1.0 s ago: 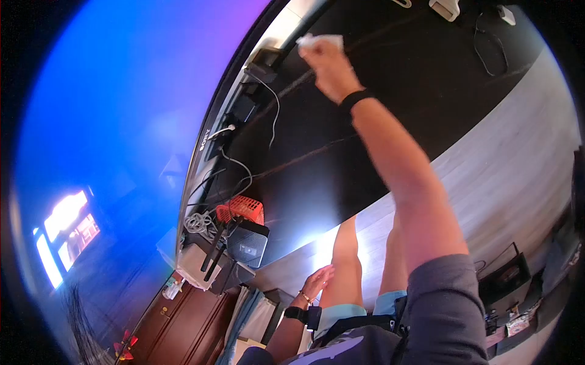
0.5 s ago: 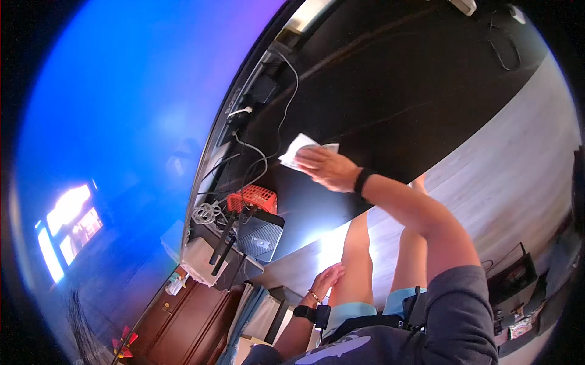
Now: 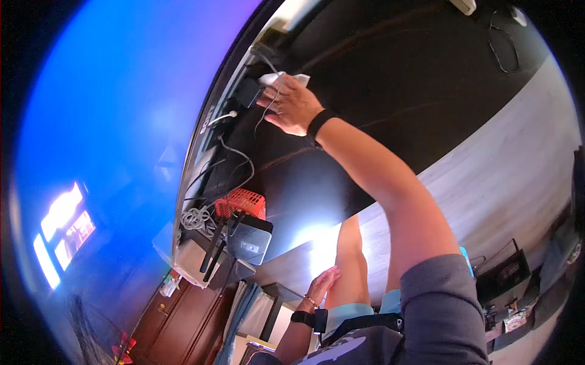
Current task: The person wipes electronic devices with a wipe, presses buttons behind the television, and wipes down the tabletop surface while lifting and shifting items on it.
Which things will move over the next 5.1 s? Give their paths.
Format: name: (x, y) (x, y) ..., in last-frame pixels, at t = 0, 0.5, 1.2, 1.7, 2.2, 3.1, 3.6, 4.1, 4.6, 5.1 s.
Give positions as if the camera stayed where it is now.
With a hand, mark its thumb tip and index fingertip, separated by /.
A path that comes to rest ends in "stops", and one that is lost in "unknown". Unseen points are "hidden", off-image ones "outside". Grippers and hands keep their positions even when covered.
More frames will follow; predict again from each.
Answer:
white cleaning wipe: (282, 82) outside (362, 159) (431, 119) (496, 93) (484, 67) (455, 78) (376, 182) (396, 32) (450, 104)
left hand: (331, 271)/(335, 265) (349, 267)/(351, 261) (372, 272)/(370, 265) (377, 270)/(374, 262) (381, 268)/(377, 261) (379, 270)/(376, 262) (373, 269)/(372, 261) (392, 252)/(394, 243) (381, 242)/(383, 234) (424, 153)/(422, 136)
right hand: (267, 114)/(258, 96) (358, 16)/outside (367, 165)/(358, 155) (434, 150)/(425, 126) (497, 118)/(491, 100) (486, 97)/(480, 78) (457, 102)/(448, 85) (378, 201)/(364, 189) (401, 54)/(384, 37) (466, 111)/(452, 81)

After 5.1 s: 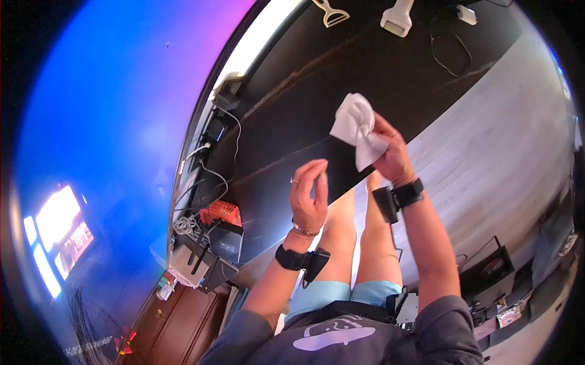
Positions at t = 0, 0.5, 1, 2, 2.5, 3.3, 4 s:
white cleaning wipe: (357, 128) (283, 186) (258, 178) (253, 226) (271, 171) (375, 73) (370, 128)
left hand: (324, 172)/(324, 160) (290, 195)/(282, 188) (289, 162)/(255, 167) (264, 215)/(248, 227) (302, 167)/(268, 167) (387, 98)/(379, 69) (394, 144)/(365, 121)
right hand: (371, 132)/(363, 107) (331, 186)/(322, 176) (376, 181)/(369, 176) (383, 196)/(379, 189) (400, 192)/(388, 190) (432, 189)/(426, 183) (430, 250)/(425, 247)

